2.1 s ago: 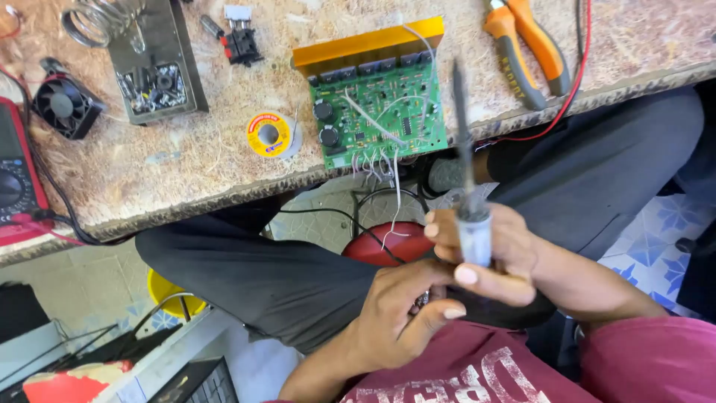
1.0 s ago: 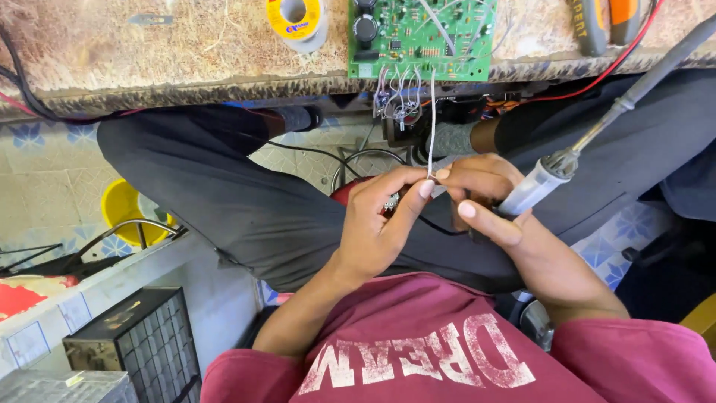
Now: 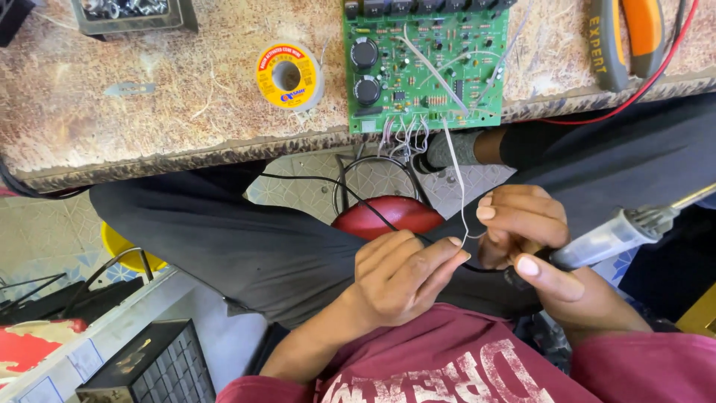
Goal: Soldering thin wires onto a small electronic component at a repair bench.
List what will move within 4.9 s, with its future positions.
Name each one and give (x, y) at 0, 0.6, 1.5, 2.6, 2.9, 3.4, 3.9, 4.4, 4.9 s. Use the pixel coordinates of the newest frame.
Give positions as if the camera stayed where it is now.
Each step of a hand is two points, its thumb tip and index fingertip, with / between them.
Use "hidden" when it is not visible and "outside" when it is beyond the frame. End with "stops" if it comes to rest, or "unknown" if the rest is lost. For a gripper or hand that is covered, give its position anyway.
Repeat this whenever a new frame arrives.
soldering iron with clear and black handle: (638, 226) (597, 208) (582, 223) (615, 206) (622, 202) (631, 196) (635, 200) (628, 197) (639, 195)
small metal potentiometer: hidden hidden hidden (432, 234) (417, 262) (425, 264) (408, 257) (394, 279) (404, 259)
thin white wire lead: (460, 182) (461, 172) (457, 190) (480, 199) (485, 202) (487, 198) (483, 194) (475, 193) (477, 188)
left hand: (461, 247)/(461, 242) (433, 161)/(460, 161) (437, 140)/(458, 141) (431, 218)/(437, 187) (432, 273)/(429, 231) (444, 274)/(432, 234) (414, 258)/(426, 244) (431, 273)/(437, 251) (416, 274)/(428, 224)
right hand: (488, 234)/(497, 223) (479, 234)/(492, 258) (491, 263)/(456, 231) (487, 241)/(510, 258) (491, 241)/(524, 253) (496, 236)/(527, 245) (506, 238)/(547, 258) (500, 235)/(537, 253) (495, 231)/(543, 245)

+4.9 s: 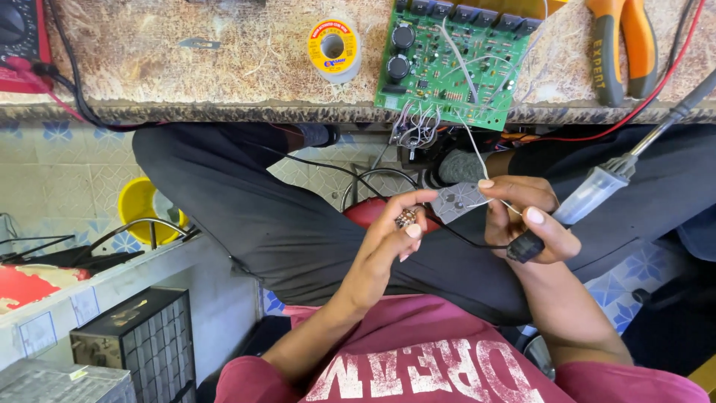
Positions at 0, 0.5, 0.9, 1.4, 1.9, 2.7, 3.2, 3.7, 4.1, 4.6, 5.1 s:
soldering iron with clear and black handle: (615, 171) (613, 167) (611, 170) (608, 162) (600, 168) (607, 168) (611, 162) (626, 172) (622, 174) (594, 162) (602, 176)
small metal potentiometer: (406, 219) (427, 230) (425, 234) (415, 218) (423, 220) (456, 232) (452, 221) (472, 254) (470, 258) (475, 236) (477, 234)
thin white wire lead: (479, 157) (481, 154) (485, 160) (484, 156) (498, 162) (483, 167) (479, 163) (496, 173) (495, 183) (488, 172) (490, 167)
left hand: (415, 229)/(432, 194) (435, 247)/(439, 197) (429, 241)/(435, 225) (425, 231)/(424, 199) (427, 234)/(427, 201) (461, 253)/(453, 219) (459, 235)/(459, 202) (468, 273)/(489, 234) (462, 237)/(494, 253) (479, 220)/(489, 226) (485, 219)/(495, 220)
right hand: (490, 202)/(529, 212) (492, 201)/(523, 208) (492, 203)/(516, 209) (486, 195)/(514, 201) (498, 204)/(522, 213) (497, 211)/(517, 203) (496, 203)/(532, 205) (519, 218)/(558, 221) (517, 223)/(553, 223) (508, 208)/(536, 197) (506, 209)/(538, 195)

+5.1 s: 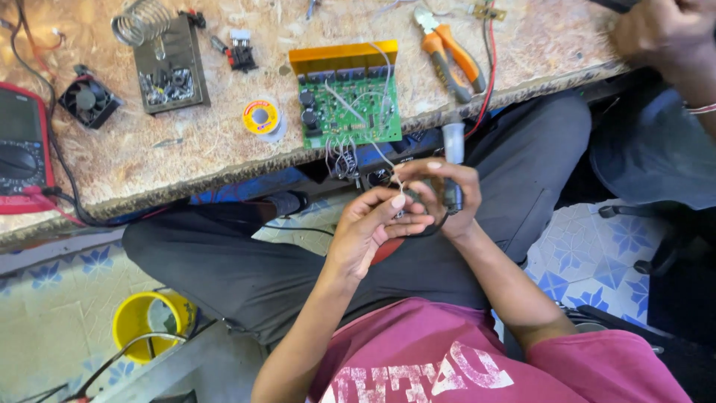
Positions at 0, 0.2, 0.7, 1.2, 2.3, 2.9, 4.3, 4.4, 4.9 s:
soldering iron with clear and black handle: (453, 140) (523, 158) (508, 172) (505, 157) (511, 153) (516, 174) (505, 158) (507, 156) (530, 169)
small metal potentiometer: (399, 213) (392, 202) (415, 192) (422, 187) (420, 179) (425, 187) (418, 174) (419, 172) (425, 171)
thin white wire lead: (386, 160) (389, 156) (395, 154) (396, 155) (398, 144) stops
left hand: (399, 199)/(409, 199) (393, 187)/(404, 186) (413, 177)/(422, 176) (411, 180)/(419, 178) (408, 174)/(414, 170) (414, 175)/(421, 170) (409, 175)/(407, 174) stops
right hand: (407, 184)/(422, 167) (430, 202)/(477, 193) (404, 192)/(447, 190) (419, 190)/(448, 181) (414, 181)/(446, 169) (409, 185)/(439, 191) (417, 175)/(434, 179) (419, 176)/(438, 178) (455, 245)/(484, 209)

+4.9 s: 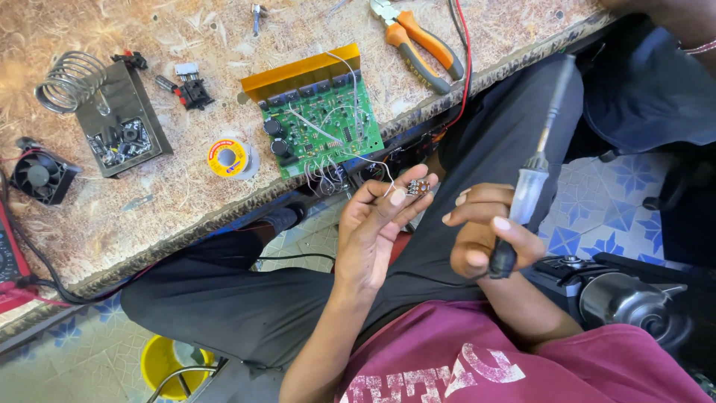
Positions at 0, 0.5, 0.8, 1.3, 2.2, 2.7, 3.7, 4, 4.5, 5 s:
soldering iron with clear and black handle: (535, 170) (581, 184) (587, 186) (626, 165) (578, 217) (562, 234) (514, 247) (505, 243) (506, 244) (513, 246)
right hand: (466, 266)/(491, 222) (609, 314)/(621, 243) (619, 315)/(619, 248) (618, 255)/(657, 220) (661, 241)/(630, 221) (643, 251)/(623, 240) (548, 271)/(575, 264) (534, 270)/(554, 266) (538, 270)/(558, 265) (542, 269)/(565, 267)

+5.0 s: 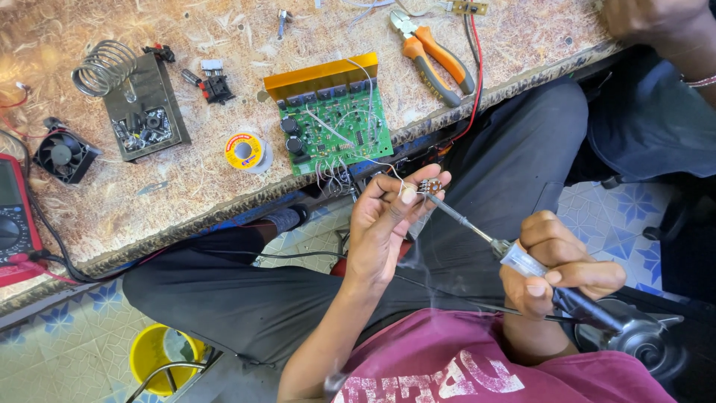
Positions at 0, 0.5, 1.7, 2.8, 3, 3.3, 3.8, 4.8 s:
right hand: (536, 277)/(557, 276) (528, 274)/(543, 282) (545, 275)/(570, 277) (530, 274)/(545, 270) (528, 273)/(542, 272) (528, 274)/(537, 273) (547, 274)/(572, 274) (556, 276)/(579, 270)

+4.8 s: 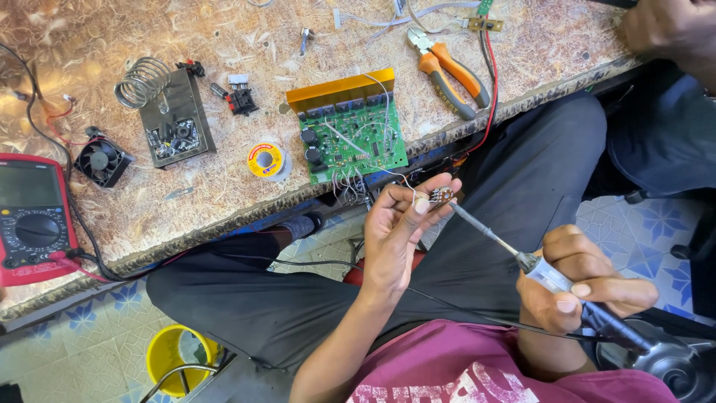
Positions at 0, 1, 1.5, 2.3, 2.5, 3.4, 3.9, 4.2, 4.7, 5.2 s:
soldering iron with clear and black handle: (534, 265) (538, 207) (479, 219) (459, 235) (458, 235) (471, 187) (471, 173) (477, 175) (476, 180) (510, 198)
small metal potentiometer: (441, 195) (444, 202) (421, 232) (414, 244) (414, 244) (427, 222) (427, 216) (431, 216) (436, 227) (430, 215)
thin white wire lead: (402, 176) (405, 176) (390, 203) (389, 204) (388, 203) (396, 190) (397, 180) stops
left hand: (425, 202)/(417, 206) (424, 203)/(425, 205) (406, 233)/(407, 232) (370, 232)/(381, 229) (390, 237)/(392, 236) (413, 228)/(418, 226) (410, 219)/(414, 217) (414, 220)/(419, 216) (421, 221)/(424, 219) (422, 217)/(425, 215)
right hand: (570, 292)/(594, 287) (524, 247)/(536, 228) (421, 244)/(459, 238) (413, 253)/(438, 255) (414, 255)/(439, 257) (430, 228)/(461, 204) (436, 218)/(470, 183) (443, 218)/(477, 185) (454, 215)/(477, 192) (456, 243)/(503, 213)

